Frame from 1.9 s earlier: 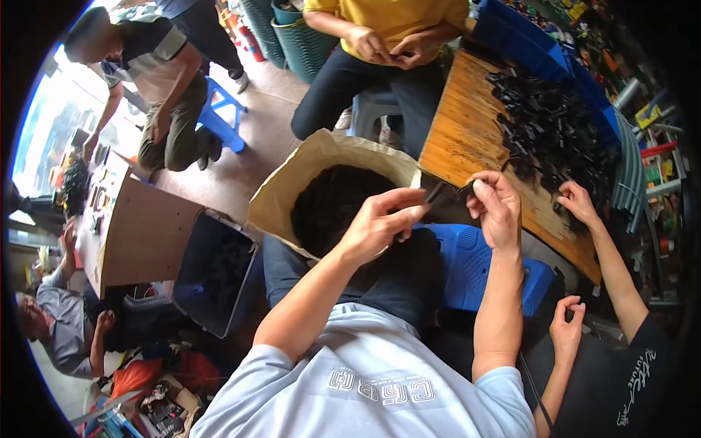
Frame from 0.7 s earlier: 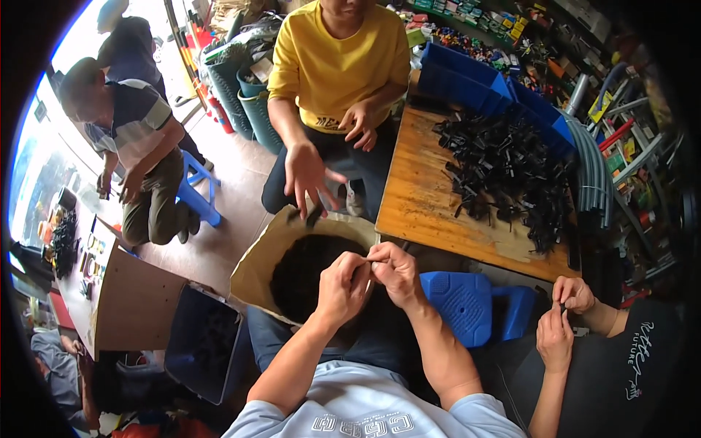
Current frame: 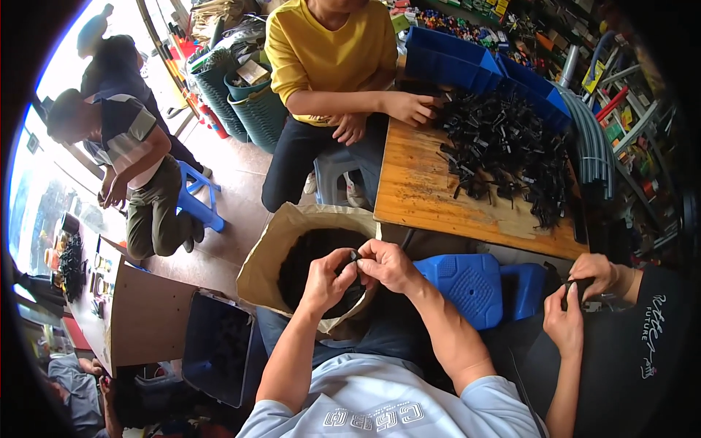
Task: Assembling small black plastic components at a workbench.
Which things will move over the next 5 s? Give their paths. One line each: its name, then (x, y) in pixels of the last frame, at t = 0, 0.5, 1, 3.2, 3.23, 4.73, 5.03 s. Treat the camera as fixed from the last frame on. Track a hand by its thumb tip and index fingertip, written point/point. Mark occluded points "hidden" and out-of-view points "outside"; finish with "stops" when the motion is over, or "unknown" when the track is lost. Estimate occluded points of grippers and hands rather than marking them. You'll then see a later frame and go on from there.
small black plastic clip: (355, 256) (300, 246) hidden hidden hidden hidden hidden
small black plastic clip: hidden hidden hidden (371, 260) (371, 262) (312, 283) (304, 282)
left hand: (355, 266)/(355, 256) (303, 252)/(305, 244) (345, 237)/(352, 231) (371, 269)/(374, 254) (371, 269)/(374, 255) (309, 267)/(316, 262) (295, 268)/(305, 263)
right hand: (359, 262)/(357, 262) (476, 163)/(485, 164) (428, 213)/(428, 216) (378, 264)/(377, 264) (377, 266)/(376, 266) (377, 272)/(374, 265) (468, 207)/(475, 192)

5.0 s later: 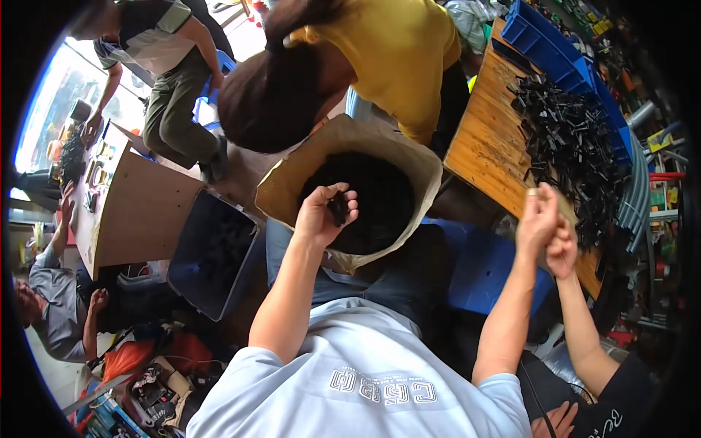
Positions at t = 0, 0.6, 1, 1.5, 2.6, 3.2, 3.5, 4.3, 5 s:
small black plastic clip: (338, 207) (358, 214) (378, 224) hidden hidden hidden hidden hidden hidden
small black plastic clip: hidden (536, 170) (544, 180) (448, 196) (410, 202) (406, 187) hidden hidden hidden
small black plastic clip: hidden hidden hidden hidden hidden hidden (530, 151) (432, 197) (421, 204)
left hand: (334, 189)/(345, 185) (367, 189)/(371, 193) (395, 196)/(397, 197) (446, 214)/(442, 187) (407, 209)/(409, 203) (401, 200)/(409, 188) (365, 174)/(366, 183) (428, 208)/(426, 199) (415, 205)/(413, 203)
right hand: (529, 193)/(540, 182) (539, 172)/(539, 163) (448, 307)/(444, 293) (471, 192)/(463, 183) (413, 212)/(411, 205) (470, 180)/(471, 170) (534, 163)/(537, 147) (448, 186)/(439, 192) (427, 208)/(422, 199)

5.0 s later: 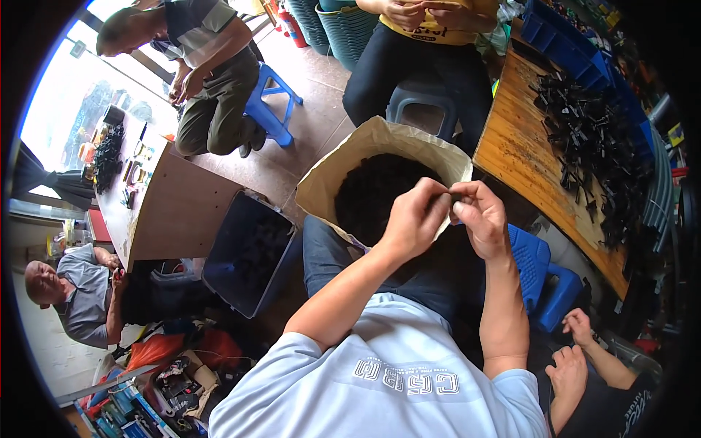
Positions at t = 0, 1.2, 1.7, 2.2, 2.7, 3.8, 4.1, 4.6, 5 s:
small black plastic clip: (452, 198) (393, 199) hidden hidden hidden hidden hidden hidden hidden
small black plastic clip: hidden (570, 188) (466, 203) (443, 185) (436, 173) (445, 190) (443, 201) stops
left hand: (447, 199)/(446, 197) (397, 169)/(396, 177) (464, 218)/(461, 196) (438, 189)/(437, 181) (429, 178)/(428, 170) (442, 192)/(438, 192) (441, 210)/(444, 196) (450, 212)/(453, 194) (448, 210)/(453, 199)
right hand: (458, 202)/(454, 194) (566, 188)/(571, 186) (476, 201)/(474, 194) (579, 70)/(592, 47) (467, 148)/(460, 133) (449, 195)/(446, 190) (446, 206)/(443, 207) (456, 207)/(450, 207) (459, 207)/(454, 205)

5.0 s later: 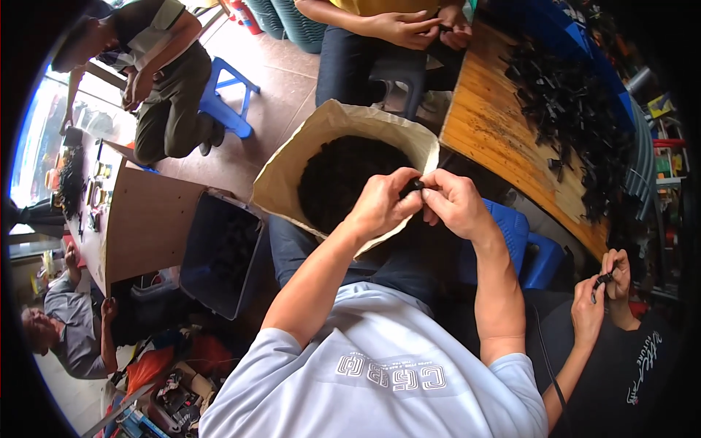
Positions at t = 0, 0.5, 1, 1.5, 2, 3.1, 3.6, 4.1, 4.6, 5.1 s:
small black plastic clip: (415, 186) (359, 184) hidden hidden hidden hidden hidden hidden hidden hidden
small black plastic clip: hidden (554, 170) (445, 188) (430, 186) (425, 184) (356, 185) hidden hidden hidden hidden
small black plastic clip: hidden hidden hidden hidden hidden (536, 142) (458, 174) (435, 174) (429, 175) (427, 177)
left hand: (416, 196)/(420, 182) (362, 167)/(364, 165) (449, 205)/(442, 178) (436, 195)/(435, 186) (420, 184)/(420, 183) (359, 163)/(358, 162) (454, 186)/(447, 166) (434, 179)/(433, 171) (431, 182)/(429, 173) (426, 182)/(423, 177)
right hand: (427, 191)/(421, 190) (552, 166)/(557, 161) (464, 174)/(461, 181) (444, 191)/(437, 177) (431, 188)/(427, 181) (543, 151)/(542, 139) (480, 175)/(471, 164) (443, 179)/(437, 164) (439, 180)/(431, 167) (435, 180)/(430, 171)

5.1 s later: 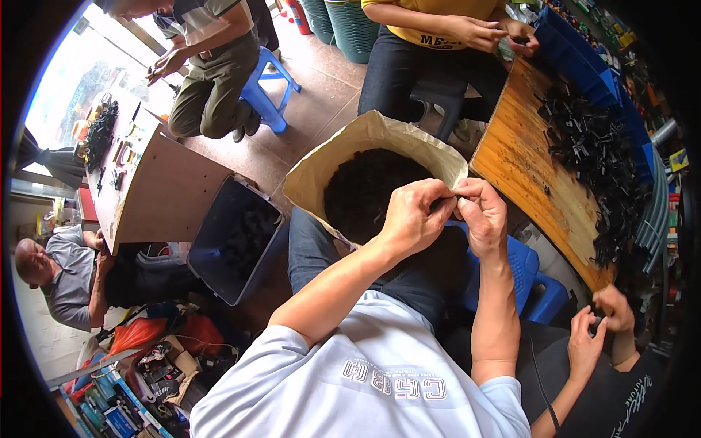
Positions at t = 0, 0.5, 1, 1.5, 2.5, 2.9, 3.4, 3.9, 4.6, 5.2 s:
small black plastic clip: (455, 197) (452, 196) (424, 173) hidden hidden hidden hidden hidden hidden hidden
small black plastic clip: hidden hidden hidden (553, 158) (470, 190) (462, 190) (451, 190) (446, 207) hidden hidden
small black plastic clip: hidden hidden hidden hidden hidden hidden hidden hidden (493, 172) (457, 188)
left hand: (453, 202)/(450, 196) (450, 208)/(449, 199) (423, 182)/(428, 169) (403, 177)/(402, 172) (466, 195)/(466, 193) (442, 189)/(430, 191) (449, 204)/(447, 193) (447, 216)/(450, 201) (463, 197)/(460, 175) (453, 198)/(453, 185)
right hand: (461, 201)/(458, 192) (457, 202)/(454, 200) (535, 157)/(533, 135) (556, 164)/(558, 150) (479, 196)/(472, 184) (456, 177)/(445, 171) (458, 194)/(455, 195) (459, 213)/(453, 210) (507, 156)/(506, 158) (466, 194)/(461, 180)

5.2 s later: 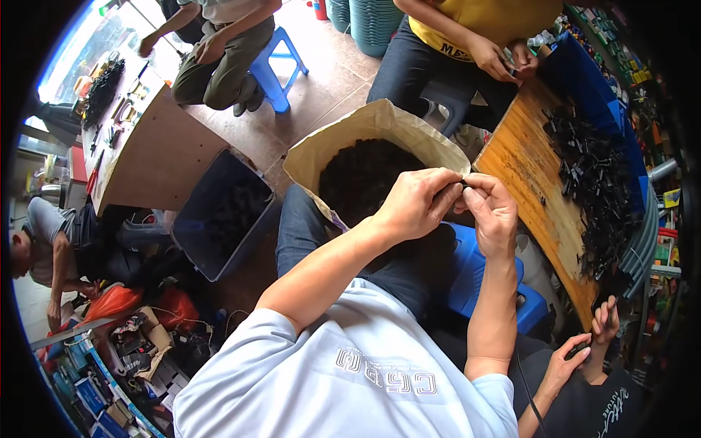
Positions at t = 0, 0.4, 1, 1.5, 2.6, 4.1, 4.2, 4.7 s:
small black plastic clip: (462, 183) (459, 191) (448, 193) hidden hidden hidden hidden hidden
small black plastic clip: hidden hidden hidden (561, 200) (476, 200) (426, 170) (402, 165) hidden
small black plastic clip: hidden hidden hidden hidden hidden (559, 190) (559, 190) (548, 201)
left hand: (458, 191)/(459, 180) (458, 196)/(454, 196) (440, 202)/(445, 186) (417, 167)/(418, 173) (470, 199)/(467, 196) (430, 177)/(439, 171) (406, 161)/(414, 156) (445, 168)/(442, 178)
right hand: (470, 190)/(467, 176) (466, 195)/(464, 191) (456, 201)/(454, 198) (558, 204)/(561, 199) (483, 204)/(480, 195) (550, 194)/(559, 177) (564, 196)/(575, 181) (550, 209)/(554, 201)

